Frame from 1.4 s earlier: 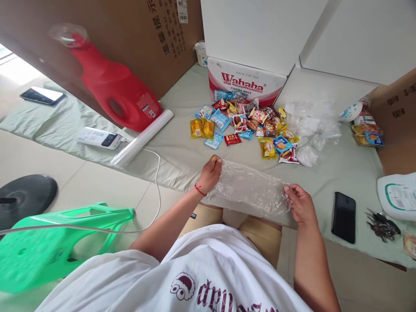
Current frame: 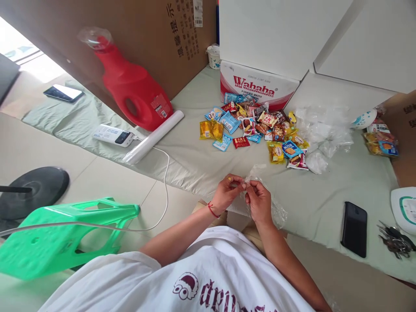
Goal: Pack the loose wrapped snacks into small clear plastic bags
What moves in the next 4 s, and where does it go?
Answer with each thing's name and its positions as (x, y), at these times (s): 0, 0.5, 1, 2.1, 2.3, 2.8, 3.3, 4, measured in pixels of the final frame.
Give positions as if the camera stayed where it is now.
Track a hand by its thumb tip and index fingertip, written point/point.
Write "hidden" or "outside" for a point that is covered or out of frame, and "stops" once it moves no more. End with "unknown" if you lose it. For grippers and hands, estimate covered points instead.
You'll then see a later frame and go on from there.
clear plastic wrap sheet: (261, 192) (252, 190) (250, 188) (253, 180) (256, 179) (260, 176) (254, 185) (252, 187)
left hand: (246, 185)/(242, 184) (245, 173)/(241, 176) unknown
right hand: (247, 183)/(245, 186) (259, 185)/(258, 189) (288, 185)/(287, 188) (265, 186)/(264, 186) (250, 181)/(264, 169) (272, 204)/(266, 198) (265, 205)/(270, 197) (243, 210)/(240, 212)

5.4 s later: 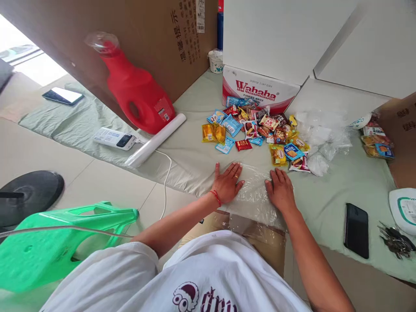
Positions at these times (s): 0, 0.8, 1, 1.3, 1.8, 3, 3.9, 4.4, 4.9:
clear plastic wrap sheet: (255, 192) (247, 192) (247, 192) (247, 192) (247, 192) (247, 192) (247, 192) (246, 191) (246, 197)
light blue snack packet: (226, 145) (226, 147) (256, 153) (249, 178) (248, 184) (253, 182) stops
yellow snack packet: (278, 155) (278, 155) (278, 155) (278, 155) (278, 155) (259, 188) (252, 188) stops
red snack packet: (243, 145) (243, 145) (251, 148) (254, 150) (254, 150) (254, 150) (254, 150) (258, 149) (255, 152)
left hand: (244, 181)/(244, 167) (241, 179)/(240, 166) (240, 173)/(241, 160) (238, 170)/(241, 159) (236, 170)/(240, 158) (236, 171)/(239, 159) (236, 158)/(235, 146) (254, 164)/(254, 162) (253, 185)/(251, 186)
right hand: (267, 180)/(270, 172) (231, 149)/(228, 146) (258, 155)/(250, 150) (260, 184)/(245, 180) (248, 195)/(243, 182) (264, 183)/(263, 172) (253, 199)/(248, 189) (252, 196)/(247, 187) (253, 195)/(248, 185)

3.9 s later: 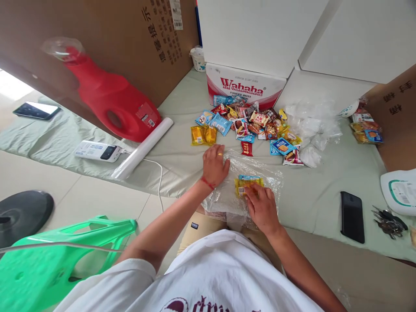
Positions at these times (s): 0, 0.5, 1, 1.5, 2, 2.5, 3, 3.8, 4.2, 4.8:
clear plastic wrap sheet: (242, 189) (241, 191) (241, 198) (252, 196) (255, 196) (251, 192) (242, 190) (245, 186) (242, 182) (256, 190)
left hand: (228, 159)/(226, 147) (248, 163)/(247, 161) (248, 185)/(246, 186) (243, 199)/(246, 197) (240, 203)/(247, 195) (239, 198)/(240, 197) (232, 204)/(234, 190) (225, 174)/(224, 178) (224, 175)/(223, 175) (246, 183)/(247, 183)
right hand: (249, 199)/(243, 189) (248, 196)/(243, 187) (249, 195)/(243, 185) (262, 197)/(261, 186) (262, 222)/(258, 214) (256, 185)/(251, 184) (250, 180)/(248, 182) (256, 178)/(255, 180) (253, 187)/(246, 181) (263, 184)/(265, 171)

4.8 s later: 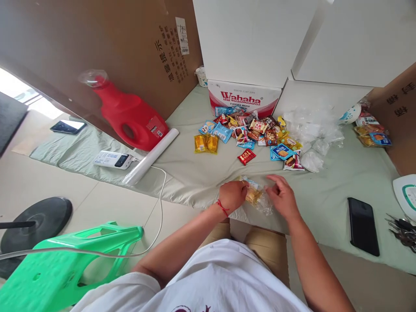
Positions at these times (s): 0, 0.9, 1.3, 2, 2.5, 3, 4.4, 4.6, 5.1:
clear plastic wrap sheet: (255, 194) (257, 192) (264, 189) (374, 173) (376, 155) (378, 140) stops
light blue snack packet: (254, 186) (261, 192) (267, 191) (377, 171) (379, 155) (380, 140) stops
yellow snack packet: (252, 196) (245, 189) (256, 184) (360, 169) (363, 153) (366, 139) stops
clear plastic wrap sheet: hidden hidden hidden hidden hidden hidden (242, 196) (239, 201) (257, 193)
crumpled clear plastic piece: hidden hidden hidden hidden hidden hidden (317, 173) (355, 149) (315, 149)
left hand: (246, 188)/(248, 188) (259, 210)/(269, 210) (246, 193)/(245, 189) (226, 181)/(224, 178) (222, 183)/(222, 180) (221, 183)/(222, 181) (244, 200)/(238, 198) (239, 202)/(235, 206) (255, 197)/(250, 202)
right hand: (263, 188)/(265, 176) (273, 199)/(263, 201) (268, 196)/(266, 189) (374, 157)/(373, 160) unknown

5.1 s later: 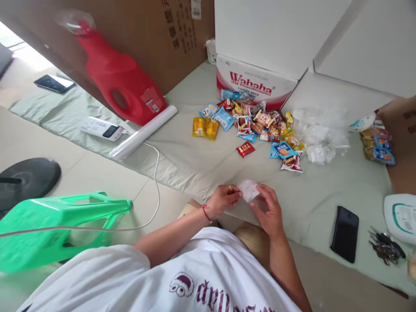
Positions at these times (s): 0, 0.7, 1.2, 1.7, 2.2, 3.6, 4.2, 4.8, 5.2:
clear plastic wrap sheet: (248, 190) (249, 186) (252, 194) (251, 196) (255, 192) (257, 203) (259, 206) (262, 210) (264, 213)
left hand: (245, 194)/(240, 198) (250, 195)/(245, 196) (249, 192)/(246, 198) (250, 201)/(248, 200) (242, 184)/(245, 186) (243, 196)/(241, 195) (244, 201)/(240, 201) (248, 187)/(248, 197) (253, 191)/(251, 190)
right hand: (259, 201)/(260, 191) (251, 198)/(250, 193) (256, 199)/(255, 200) (256, 197)/(253, 194) (267, 195)/(266, 196) (276, 198)/(276, 199) (274, 195)/(269, 196) (280, 199)/(276, 200) (279, 201)/(273, 205)

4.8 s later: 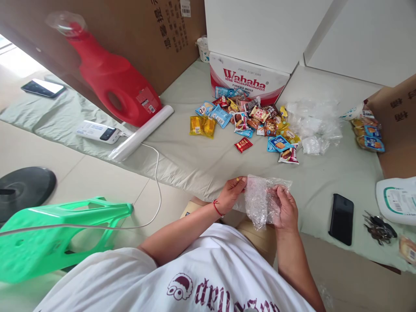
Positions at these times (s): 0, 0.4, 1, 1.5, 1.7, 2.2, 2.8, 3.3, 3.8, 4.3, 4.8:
clear plastic wrap sheet: (263, 199) (265, 202) (271, 197) (280, 206) (285, 210) (278, 201) (255, 189) (241, 175) (247, 176) (245, 174) (242, 171)
left hand: (248, 178)/(249, 189) (253, 182)/(251, 182) (237, 170)/(234, 171) (256, 181)/(265, 171) (268, 187)/(274, 186) (258, 196)/(248, 190) (233, 178)/(233, 168) (209, 161)/(207, 155) (217, 185)/(221, 180) (222, 171)/(223, 174) (227, 175)/(229, 178)
right hand: (280, 188)/(276, 190) (278, 190)/(273, 194) (289, 189)/(283, 192) (291, 193)/(292, 195) (296, 192)/(296, 196) (300, 191)/(297, 192) (288, 180)/(286, 184) (275, 177)/(274, 181) (277, 175)/(277, 179) (270, 187)/(269, 188) (239, 182)/(239, 184)

